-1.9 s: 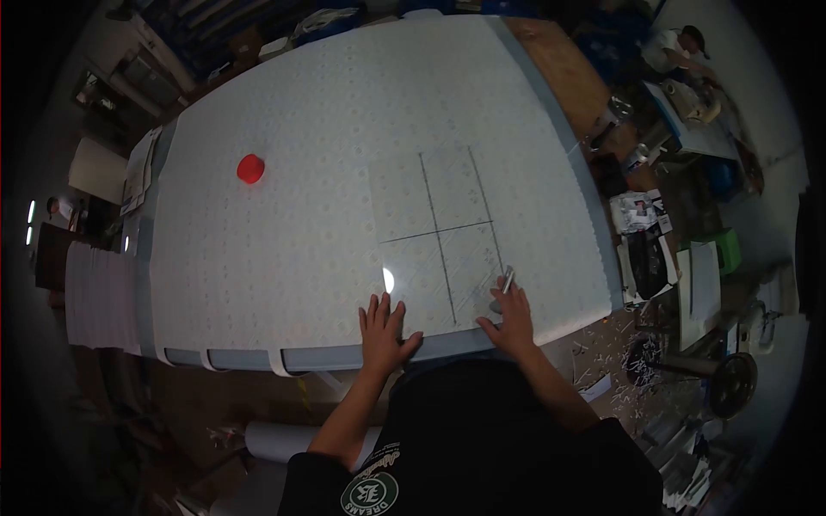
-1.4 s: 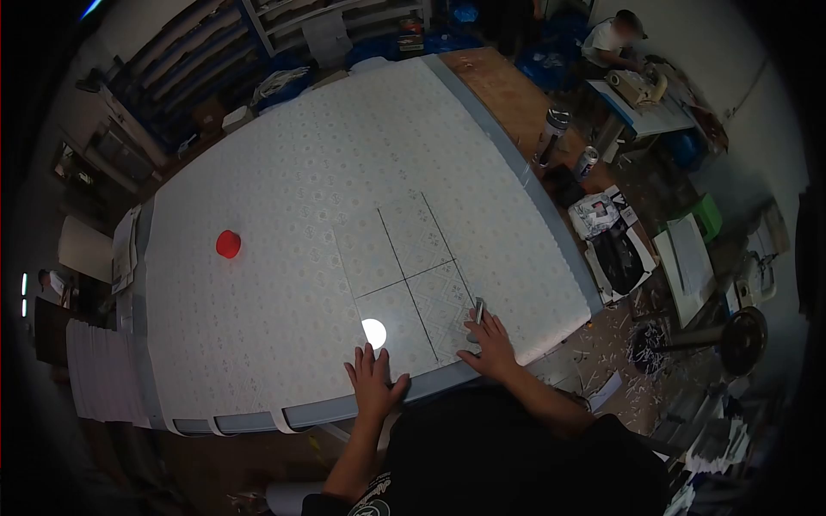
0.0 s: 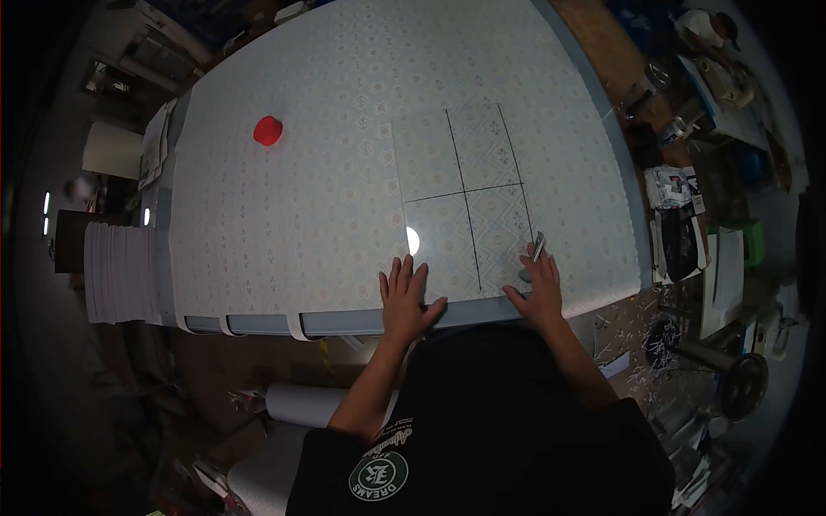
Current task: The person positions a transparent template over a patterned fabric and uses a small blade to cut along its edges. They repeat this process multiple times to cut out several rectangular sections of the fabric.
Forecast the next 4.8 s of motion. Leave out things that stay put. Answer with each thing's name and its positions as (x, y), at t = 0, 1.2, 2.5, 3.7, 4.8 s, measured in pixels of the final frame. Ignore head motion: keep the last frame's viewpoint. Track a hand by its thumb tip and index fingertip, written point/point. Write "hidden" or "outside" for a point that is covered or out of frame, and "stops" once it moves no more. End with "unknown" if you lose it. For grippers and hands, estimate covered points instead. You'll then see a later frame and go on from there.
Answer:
small blade with gray handle: (533, 255) (533, 256) (533, 256) (563, 292) (556, 301)
left hand: (443, 301)/(423, 267) (443, 299)/(423, 265) (443, 300)/(424, 266) (475, 257)/(468, 236) (512, 256)/(504, 195)
right hand: (507, 289)/(522, 258) (507, 287)/(522, 257) (510, 287)/(523, 257) (559, 288)/(567, 283) (550, 299)/(557, 295)

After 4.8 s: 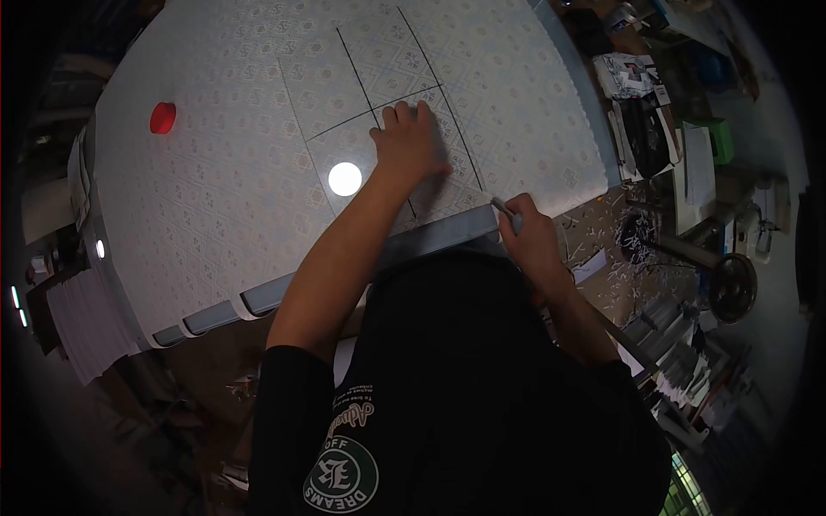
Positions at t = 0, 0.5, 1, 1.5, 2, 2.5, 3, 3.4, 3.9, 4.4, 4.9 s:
small blade with gray handle: (508, 214) (505, 205) (502, 198) (475, 128) (432, 38) (412, 5) outside (287, 38) (284, 39) (483, 145) (508, 185)
left hand: (445, 171)/(420, 103) (444, 172)/(420, 102) (443, 171)/(420, 102) (415, 143)/(401, 82) (398, 122)/(367, 61) (392, 118)/(368, 59) (371, 109)/(339, 52) (370, 107)/(339, 50) (360, 97)/(340, 61) (390, 178)/(381, 152) (397, 206)/(379, 150)
right hand: (501, 214)/(508, 207) (498, 206)/(508, 202) (495, 201)/(504, 196) (470, 129)/(478, 121) (427, 41)/(433, 32) (407, 8)/(414, 3) outside (291, 43)/(284, 37) (285, 47)/(283, 40) (479, 154)/(470, 148) (506, 191)/(499, 184)

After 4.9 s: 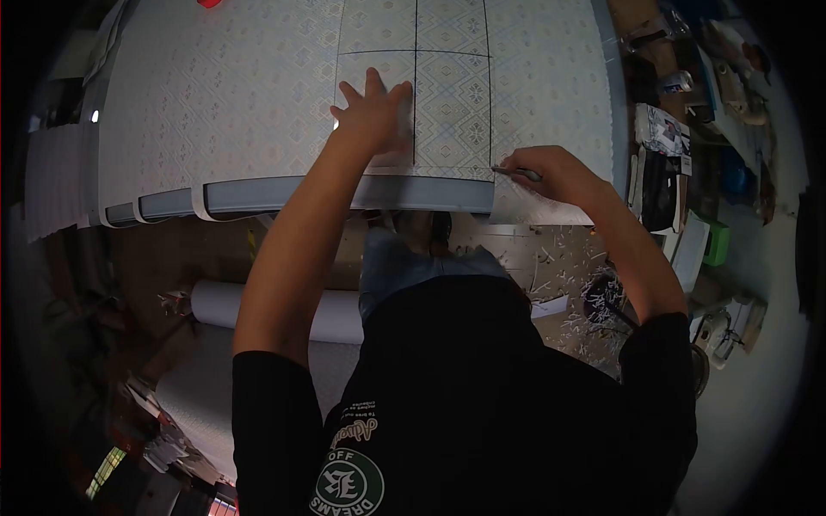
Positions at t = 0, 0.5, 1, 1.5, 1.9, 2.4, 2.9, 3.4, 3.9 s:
small blade with gray handle: (519, 172) (514, 173) (426, 170) (353, 173) (351, 172) (344, 189) (334, 182) (334, 134) (338, 41)
left hand: (401, 149)/(406, 89) (396, 148)/(406, 86) (396, 144)/(396, 87) (347, 140)/(384, 84) (353, 134)/(384, 85) (361, 129)/(394, 81) (359, 126)/(397, 83) (366, 120)/(396, 90) (371, 56)/(386, 40)
right hand: (514, 176)/(510, 167) (511, 177)/(514, 170) (426, 175)/(424, 166) (358, 176)/(353, 166) (350, 178)/(348, 166) (336, 192)/(340, 183) (329, 185)/(338, 179) (329, 132)/(337, 127) (336, 42)/(341, 36)

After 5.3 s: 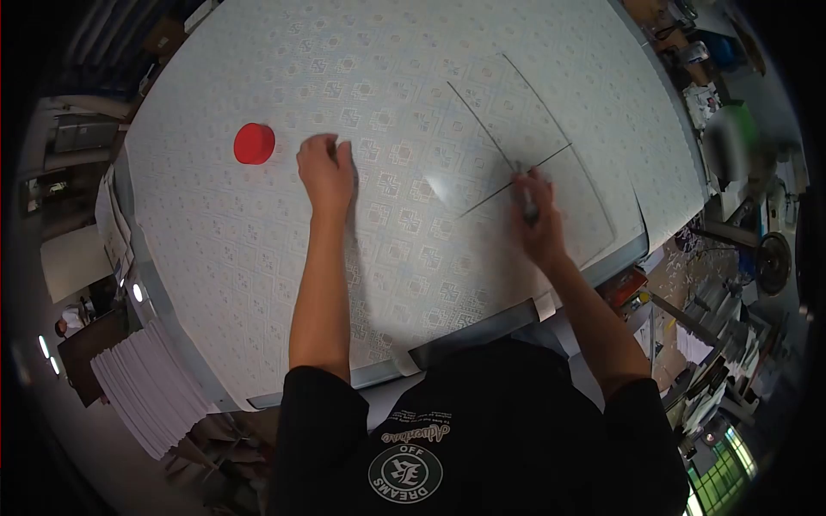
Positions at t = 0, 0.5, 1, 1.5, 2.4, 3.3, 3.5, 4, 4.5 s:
transparent template with black cross lines: (516, 178) (419, 221) (427, 222) (408, 231) (408, 227) stops
small blade with gray handle: (527, 196) (446, 254) (523, 239) (507, 271) (515, 271) stops
left hand: (344, 143)/(332, 136) (405, 295)/(385, 272) (404, 293)/(387, 273) (394, 296)/(372, 277) (422, 319)/(385, 295) stops
right hand: (515, 205)/(519, 178) (459, 280)/(443, 263) (513, 273)/(507, 243) (488, 303)/(490, 258) (486, 299)/(499, 259) (485, 302)/(497, 272) (486, 302)/(498, 264) (486, 301)/(500, 257) (486, 301)/(499, 257)

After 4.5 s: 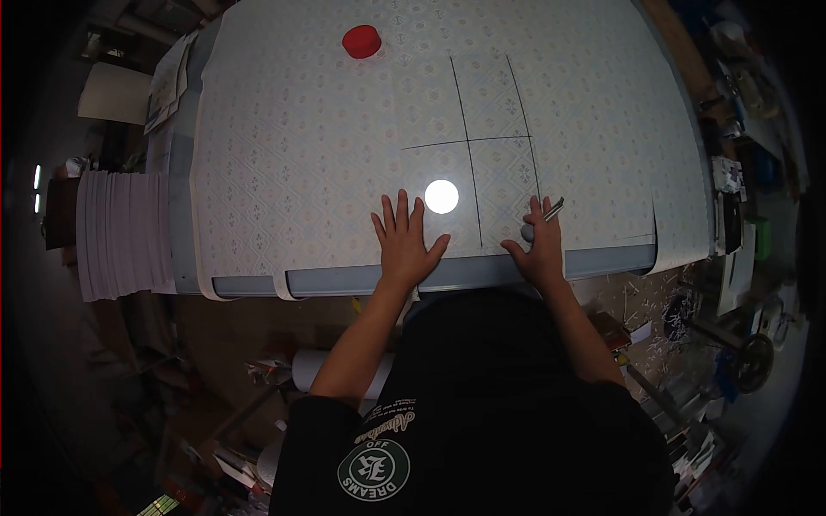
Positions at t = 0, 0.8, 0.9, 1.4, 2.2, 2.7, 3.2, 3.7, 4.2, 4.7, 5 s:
small blade with gray handle: (542, 219) (544, 218) (544, 218) (545, 217) (566, 235) (568, 253) (562, 250) (559, 249) (556, 227) (552, 187) (532, 95)
right hand: (506, 243)/(532, 201) (506, 242)/(535, 198) (507, 240)/(534, 198) (509, 241)/(533, 204) (537, 233)/(559, 217) (565, 256)/(572, 248) (557, 255)/(565, 248) (557, 255)/(563, 249) (552, 232)/(559, 228) (547, 188)/(554, 184) (527, 96)/(534, 91)

